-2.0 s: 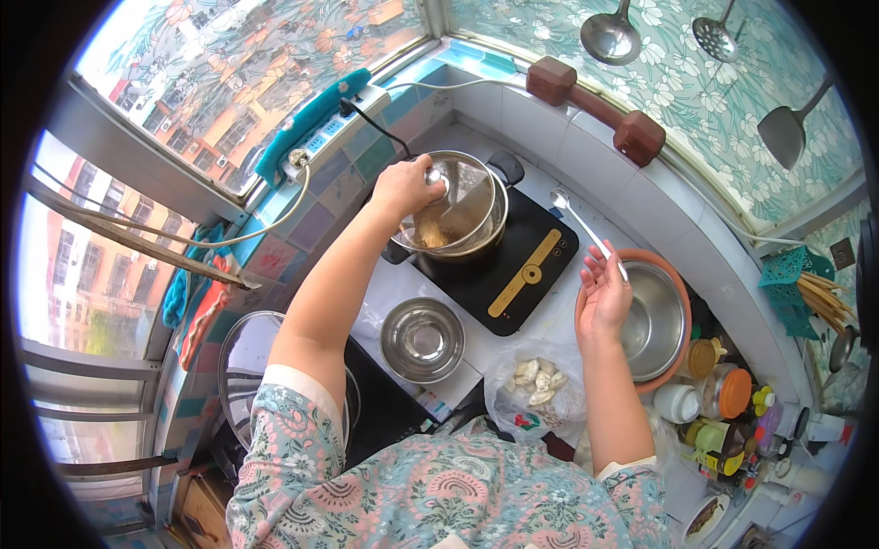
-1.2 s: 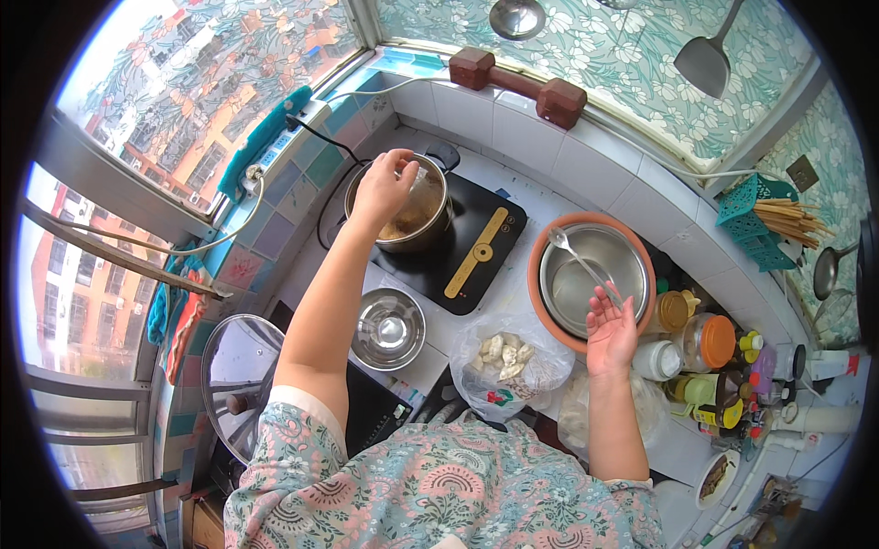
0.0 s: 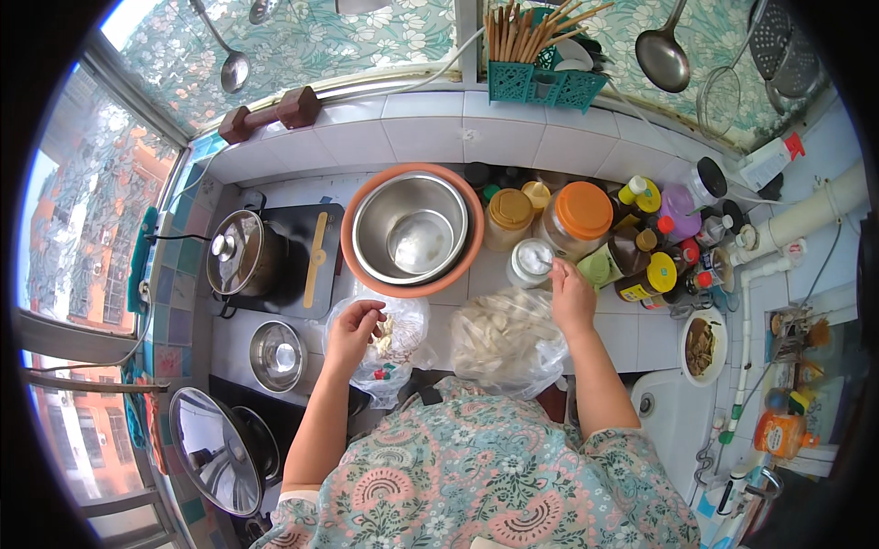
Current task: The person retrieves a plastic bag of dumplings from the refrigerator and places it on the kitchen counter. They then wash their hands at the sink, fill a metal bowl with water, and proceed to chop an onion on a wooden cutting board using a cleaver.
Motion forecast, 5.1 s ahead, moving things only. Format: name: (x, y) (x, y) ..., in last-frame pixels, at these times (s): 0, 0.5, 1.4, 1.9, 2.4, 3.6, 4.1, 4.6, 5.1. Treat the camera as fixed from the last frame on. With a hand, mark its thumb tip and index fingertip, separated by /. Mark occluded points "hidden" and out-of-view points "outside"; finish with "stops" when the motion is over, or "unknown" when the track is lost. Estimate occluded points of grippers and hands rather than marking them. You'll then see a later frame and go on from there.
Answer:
printed plastic bag of dumplings: (385, 343) (385, 343) (387, 333) (392, 329) (366, 360) (385, 486) outside outside outside
left hand: (375, 313)/(383, 307) (371, 326)/(380, 321) (371, 373)/(341, 379) (361, 361)/(359, 352) (327, 398)/(333, 378) (377, 515)/(375, 499) outside outside outside
right hand: (555, 268)/(558, 261) (551, 327)/(552, 322) (437, 347)/(448, 319) (414, 317)/(420, 307) (405, 335)/(391, 332) (368, 439)/(366, 450) outside outside outside

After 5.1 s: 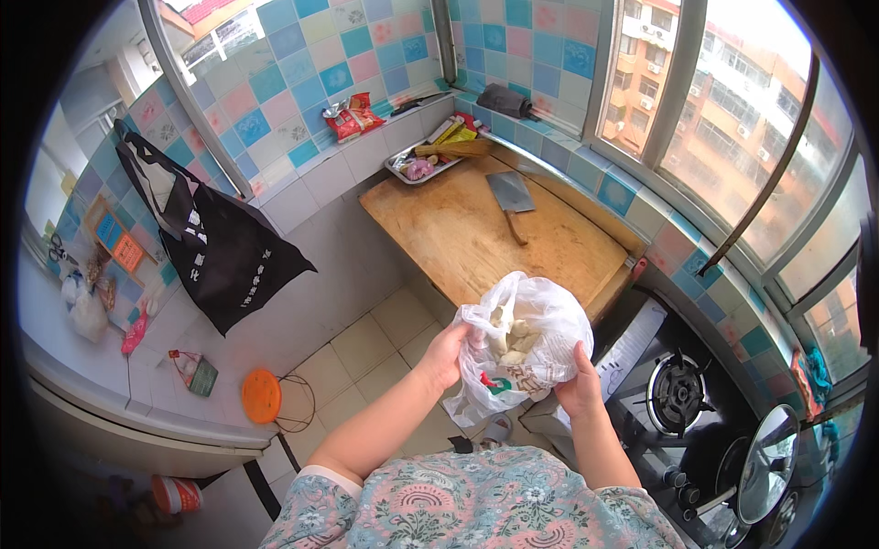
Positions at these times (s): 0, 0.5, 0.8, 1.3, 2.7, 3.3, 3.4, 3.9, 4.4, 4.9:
printed plastic bag of dumplings: (521, 343) (551, 277) (557, 270) stops
cleaver with wooden handle: (511, 199) (511, 199) (511, 199) (514, 193) (476, 199) (493, 178) (493, 182) (489, 193) (492, 201) (490, 202)
red onion half: (418, 169) (418, 169) (418, 169) (427, 167) (471, 228) (450, 174) (438, 155) (423, 150) stops
small red onion wedge: hidden hidden hidden hidden (425, 172) (425, 172) (425, 172) (445, 192) (466, 215) (469, 226)
left hand: (471, 320)/(484, 318) (509, 262)/(506, 252) (431, 191)/(426, 169) (429, 177)/(431, 155) (472, 226)/(467, 219) (447, 172)/(444, 167) (436, 156)/(432, 147) (425, 181)/(435, 175) (464, 213)/(471, 211) (466, 224)/(472, 219)
right hand: (581, 340)/(562, 332) (599, 297)/(611, 295) (608, 303)/(631, 303) (515, 242)/(534, 224) (475, 242)/(485, 250) (488, 223)/(494, 227) (490, 226)/(497, 230) (487, 238)/(494, 242) (484, 246)/(494, 251) (485, 248)/(494, 252)

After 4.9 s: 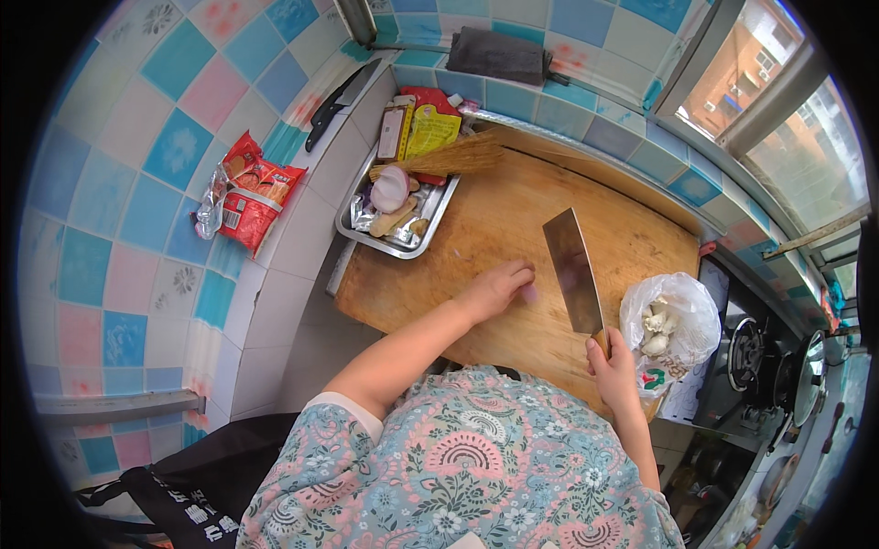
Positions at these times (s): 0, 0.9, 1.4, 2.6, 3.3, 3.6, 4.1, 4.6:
cleaver with wooden handle: (575, 276) (529, 284) (533, 275) (569, 259) (574, 257) (575, 258) (548, 237) (501, 228)
left hand: (519, 287)/(526, 279) (501, 298)/(517, 289) (503, 297)/(514, 289) (519, 284)/(521, 276) (388, 233)/(385, 224) (421, 239)/(422, 230) (535, 276)/(538, 273) (509, 255)/(521, 260)
right hand: (588, 342)/(591, 332) (568, 328)/(578, 320) (573, 319)/(584, 315) (587, 320)/(596, 314) (586, 310)/(593, 308) (584, 314)/(593, 309) (568, 305)/(573, 280) (547, 286)/(547, 260)

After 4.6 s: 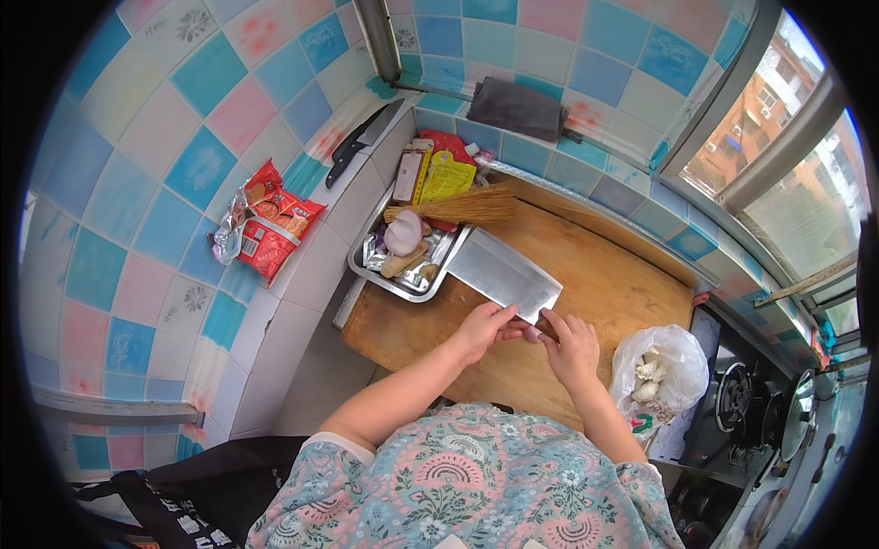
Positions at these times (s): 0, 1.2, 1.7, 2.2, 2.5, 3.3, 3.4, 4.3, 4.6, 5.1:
printed plastic bag of dumplings: (658, 377) (658, 381) (643, 370) (633, 360) (667, 410) outside outside outside outside (720, 548)
cleaver with wooden handle: (508, 279) (564, 277) stops
left hand: (513, 305)/(524, 310) (526, 336)/(535, 325) (566, 349)/(571, 323) (619, 346)/(612, 325) (661, 359)/(667, 366) outside outside outside (708, 547)/(704, 548) (737, 524)/(733, 526)
right hand: (546, 336)/(548, 311) (619, 417)/(638, 407) (645, 393)/(686, 400) (661, 380)/(663, 375) (694, 458)/(695, 440) outside outside outside outside outside

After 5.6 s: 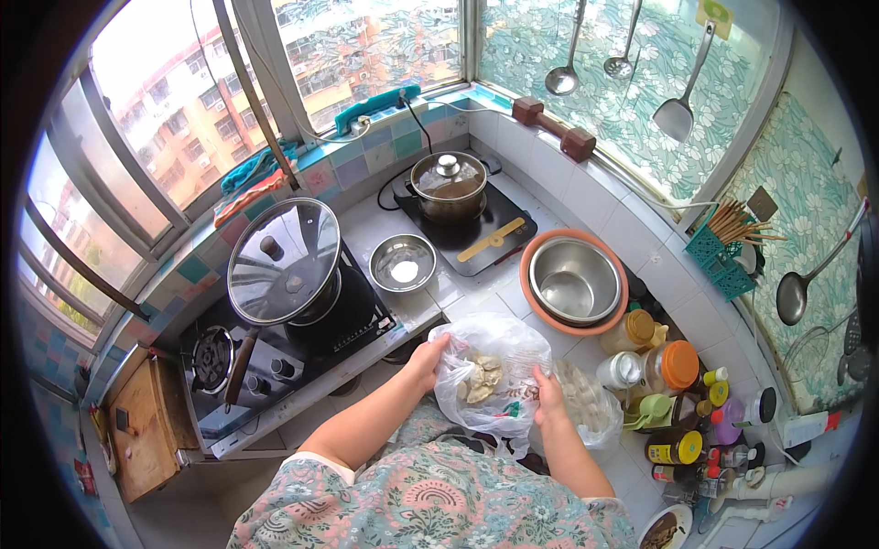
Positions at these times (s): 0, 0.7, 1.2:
printed plastic bag of dumplings: (490, 373) (498, 329) (486, 314)
left hand: (446, 334)/(460, 339) (486, 281)/(493, 287) (469, 321)/(480, 291)
right hand: (533, 367)/(529, 362) (538, 346)/(535, 347) (503, 349)/(521, 326)

